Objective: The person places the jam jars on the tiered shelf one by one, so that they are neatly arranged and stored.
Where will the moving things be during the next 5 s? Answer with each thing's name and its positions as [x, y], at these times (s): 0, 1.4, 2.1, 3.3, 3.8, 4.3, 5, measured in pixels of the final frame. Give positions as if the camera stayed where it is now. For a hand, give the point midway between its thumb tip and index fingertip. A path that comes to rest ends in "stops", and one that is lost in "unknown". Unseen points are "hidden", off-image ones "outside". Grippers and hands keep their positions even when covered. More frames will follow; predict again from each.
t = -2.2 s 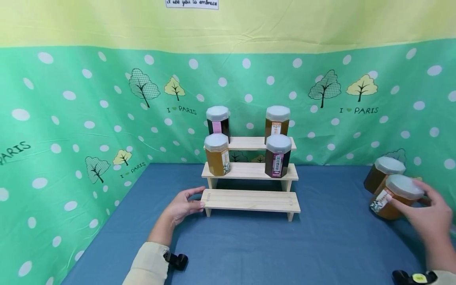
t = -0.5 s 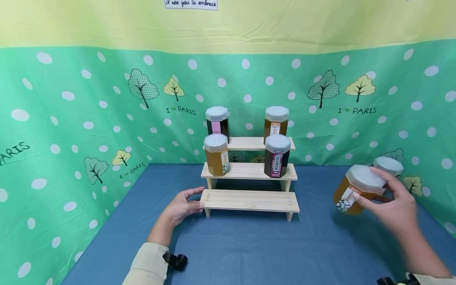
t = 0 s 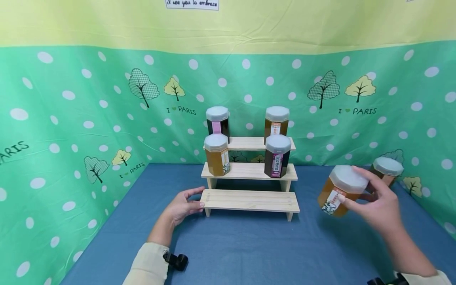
amber jam jar with white floral label: [341, 191] [283, 193] [253, 194] [231, 190] [222, 188] [217, 185] [216, 186]
right hand: [348, 184] [284, 185] [252, 188] [228, 183] [220, 181] [216, 178] [224, 181]

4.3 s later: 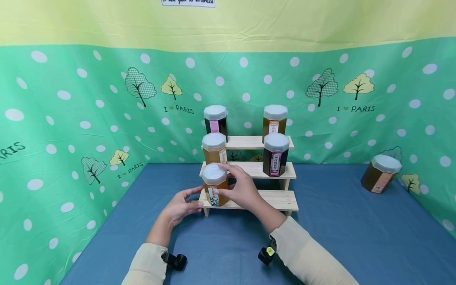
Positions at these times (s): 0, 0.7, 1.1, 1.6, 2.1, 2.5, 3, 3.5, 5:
right hand: [214, 178] [223, 180] [233, 182] [250, 184] [269, 184] [282, 183] [301, 179] [318, 179] [373, 174]

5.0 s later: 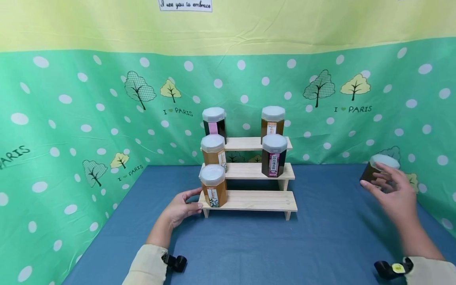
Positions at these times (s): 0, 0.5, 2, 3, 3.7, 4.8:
dark brown jam jar with peach label: [378, 173] [378, 173] [378, 173] [375, 179] [368, 182] [351, 179]
right hand: [370, 174] [383, 171] [388, 164] [384, 170] [377, 173] [361, 170]

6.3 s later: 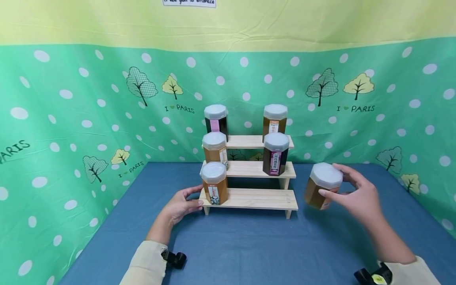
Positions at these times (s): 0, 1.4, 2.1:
dark brown jam jar with peach label: [322, 186] [287, 189] [280, 186]
right hand: [327, 177] [289, 181] [282, 178]

